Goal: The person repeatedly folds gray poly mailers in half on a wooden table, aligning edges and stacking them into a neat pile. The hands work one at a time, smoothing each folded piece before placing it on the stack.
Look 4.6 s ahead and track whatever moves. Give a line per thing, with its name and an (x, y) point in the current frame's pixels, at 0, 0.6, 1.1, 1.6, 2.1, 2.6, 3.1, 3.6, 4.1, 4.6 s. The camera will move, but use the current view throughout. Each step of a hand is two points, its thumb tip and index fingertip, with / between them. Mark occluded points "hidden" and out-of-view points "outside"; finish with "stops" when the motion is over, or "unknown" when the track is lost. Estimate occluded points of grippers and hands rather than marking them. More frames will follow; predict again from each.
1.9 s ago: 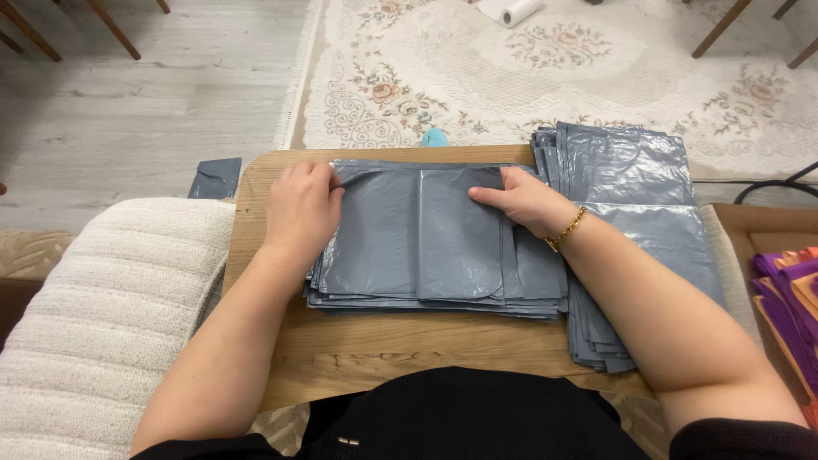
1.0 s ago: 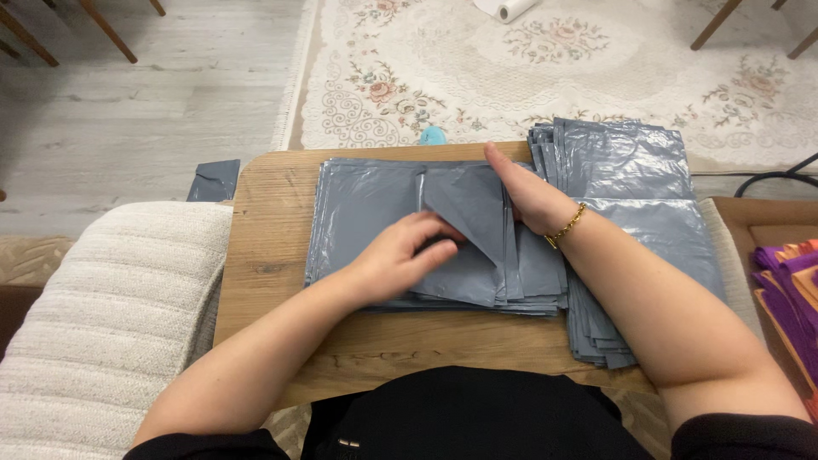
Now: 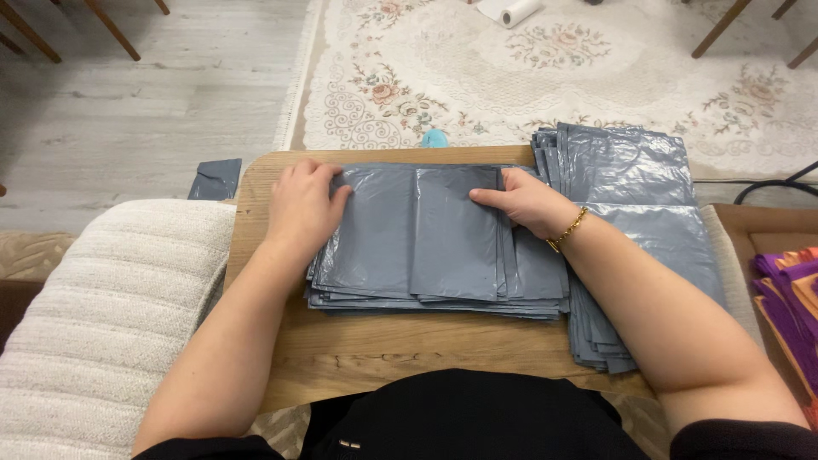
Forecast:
gray poly mailer: (371, 231) (371, 231) (371, 231) (370, 230) (371, 231) (370, 231) (369, 231) (373, 229) (376, 227) (456, 228)
left hand: (346, 190)/(336, 169) (342, 180)/(337, 172) (344, 183)/(339, 176) (343, 182)/(338, 182) (343, 185)/(335, 166) (343, 183)/(338, 175) (343, 183)/(336, 179) (362, 187)/(338, 164) (376, 248)/(370, 217) (458, 288)/(471, 226)
right hand: (473, 195)/(473, 198) (472, 196)/(477, 200) (472, 195)/(477, 196) (472, 196)/(475, 197) (472, 196)/(477, 198) (471, 196)/(475, 198) (472, 196)/(474, 197) (472, 195)/(481, 197) (473, 195)/(474, 198) (501, 154)/(471, 179)

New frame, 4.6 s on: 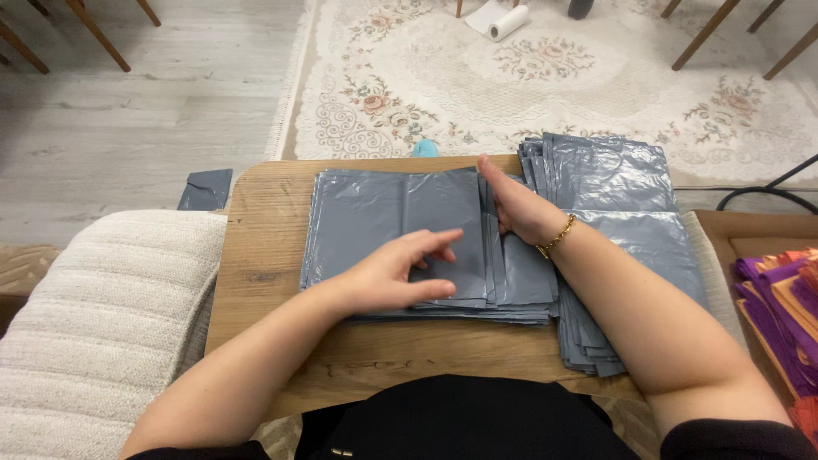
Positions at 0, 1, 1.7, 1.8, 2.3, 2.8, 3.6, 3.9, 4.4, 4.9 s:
gray poly mailer: (359, 230) (361, 237) (362, 238) (362, 238) (403, 232) (452, 240) stops
gray poly mailer: hidden hidden hidden hidden hidden (360, 232) (360, 232) (360, 237) (363, 236) (391, 222)
left hand: (448, 294)/(460, 233) (335, 197)/(327, 186) (355, 224)/(324, 208) (349, 225)/(318, 221) (399, 207)/(409, 212) (447, 277)/(445, 218) (341, 205)/(324, 175) (340, 199)/(329, 180) (355, 193)/(336, 178) (401, 240)/(398, 187)
right hand: (488, 163)/(460, 188) (460, 210)/(463, 205) (460, 209)/(463, 205) (460, 209)/(463, 204) (469, 170)/(457, 204) (463, 186)/(457, 199) (460, 207)/(476, 210) (459, 207)/(466, 211) (459, 207)/(474, 209) (462, 208)/(462, 210)

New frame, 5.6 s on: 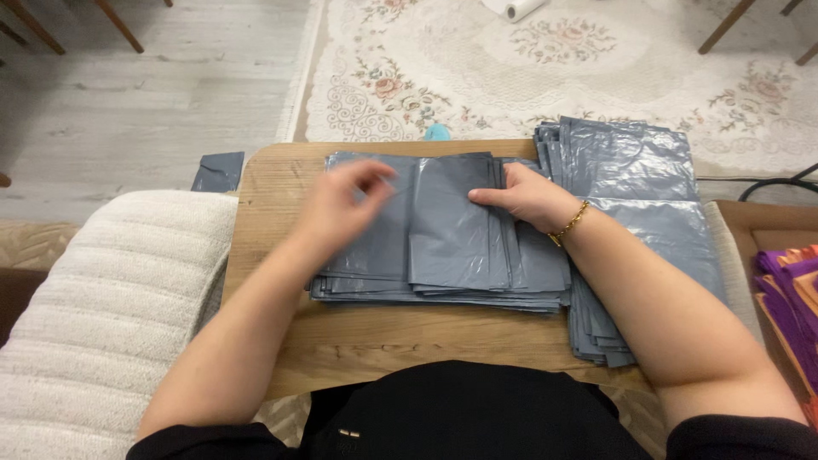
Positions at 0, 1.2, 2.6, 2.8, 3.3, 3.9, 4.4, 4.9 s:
gray poly mailer: (373, 227) (364, 220) (366, 218) (366, 216) (366, 217) (371, 211) (455, 216) (457, 220)
left hand: (386, 193)/(390, 178) (337, 172)/(335, 171) (338, 164)/(334, 160) (336, 159)/(333, 155) (335, 162)/(334, 158) (367, 217)/(360, 198) (454, 286)/(463, 228) (355, 175)/(351, 155)
right hand: (473, 195)/(472, 192) (472, 197)/(473, 197) (472, 196)/(470, 195) (472, 196)/(472, 194) (472, 197)/(470, 196) (472, 194)/(477, 195) (489, 156)/(466, 177) (475, 189)/(474, 188)

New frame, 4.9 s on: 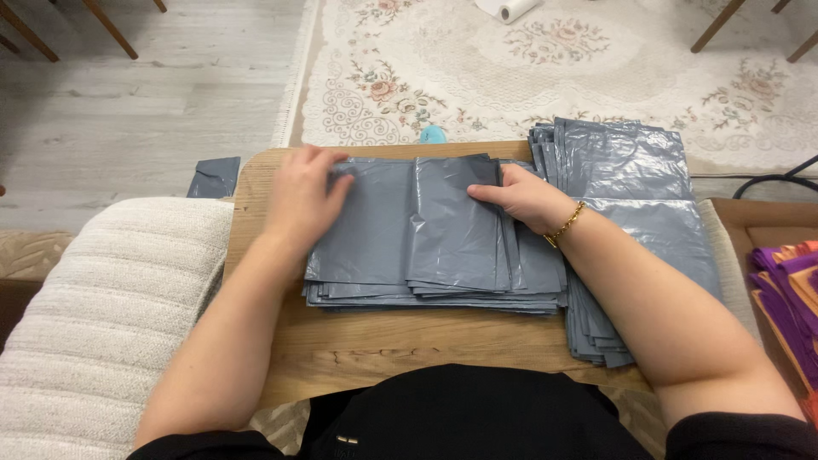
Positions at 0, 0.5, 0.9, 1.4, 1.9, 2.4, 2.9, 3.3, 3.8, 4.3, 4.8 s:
gray poly mailer: (363, 222) (362, 222) (362, 223) (363, 221) (381, 205) (455, 221) (456, 222) (454, 221) (455, 222) hidden hidden
gray poly mailer: hidden hidden hidden hidden hidden (364, 221) (364, 221) (364, 222) (365, 219) (454, 215) (460, 222)
left hand: (351, 179)/(346, 159) (343, 176)/(339, 161) (339, 172)/(336, 164) (333, 155)/(326, 154) (381, 217)/(390, 202) (470, 292)/(471, 232) (370, 190)/(361, 156) (356, 178)/(350, 163) (350, 207)/(332, 191) (437, 229)/(462, 199) (434, 236)/(438, 204)
right hand: (471, 191)/(470, 190) (469, 192)/(465, 190) (470, 192)/(465, 189) (469, 192)/(464, 188) (470, 190)/(468, 193) (486, 152)/(460, 174) (477, 170)/(474, 187) (479, 167)/(476, 186) (479, 168)/(473, 189) (492, 147)/(464, 171) (474, 179)/(467, 191)

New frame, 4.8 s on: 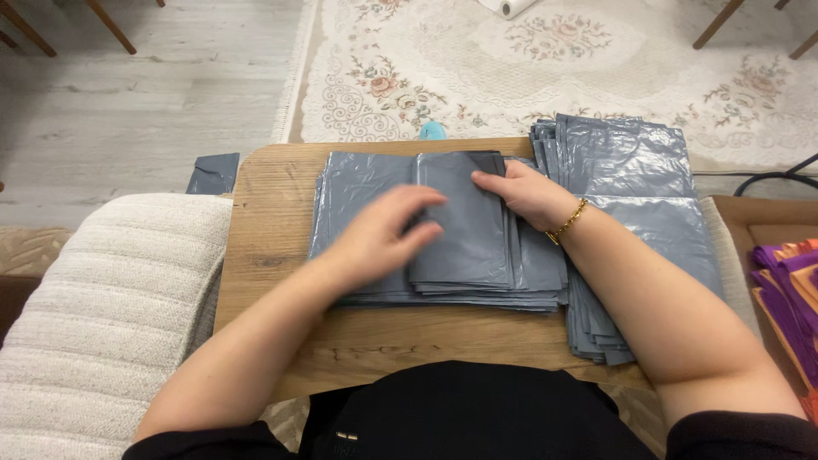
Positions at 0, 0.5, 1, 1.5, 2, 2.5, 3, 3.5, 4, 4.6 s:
gray poly mailer: (363, 211) (371, 230) (370, 225) (447, 226) (452, 228) (447, 226) (449, 225) (449, 226) hidden hidden
gray poly mailer: hidden hidden hidden (361, 209) (361, 209) (361, 209) (361, 217) (384, 199) (445, 222) (445, 222)
left hand: (434, 233)/(439, 201) (354, 185)/(341, 170) (368, 204)/(351, 191) (443, 231)/(457, 206) (426, 234)/(429, 213) (347, 173)/(335, 147) (340, 163)/(335, 155) (390, 214)/(396, 178) (391, 204)/(392, 180) (346, 179)/(338, 169)
right hand: (474, 176)/(468, 188) (479, 166)/(480, 186) (478, 166)/(478, 188) (494, 146)/(468, 166) (471, 195)/(467, 185) (469, 194)/(466, 183) (470, 195)/(467, 183) (469, 180)/(464, 184) (472, 191)/(468, 184) (472, 191)/(468, 184)

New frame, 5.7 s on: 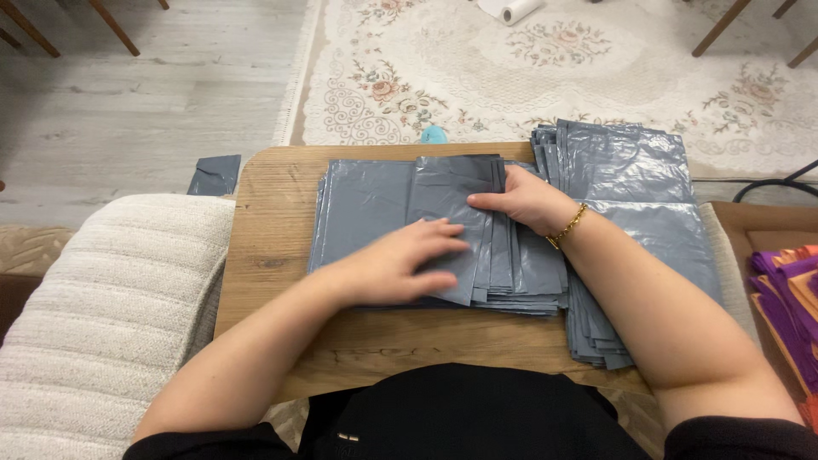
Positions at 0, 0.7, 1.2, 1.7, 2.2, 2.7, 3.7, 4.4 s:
gray poly mailer: (366, 215) (364, 222) (363, 223) (369, 215) (450, 222) (448, 226) (448, 226) hidden
gray poly mailer: hidden hidden hidden hidden (370, 221) (370, 221) (371, 224) (444, 226)
left hand: (451, 287)/(466, 248) (347, 174)/(337, 162) (345, 169)/(345, 161) (374, 216)/(370, 202) (463, 308)/(481, 261) (356, 180)/(355, 165) (367, 181)/(353, 167) (456, 300)/(474, 252)
right hand: (471, 201)/(463, 189) (471, 198)/(467, 188) (471, 198)/(468, 188) (473, 198)/(471, 188) (480, 166)/(467, 182) (473, 193)/(472, 188) (472, 194)/(469, 188) (473, 174)/(465, 178)

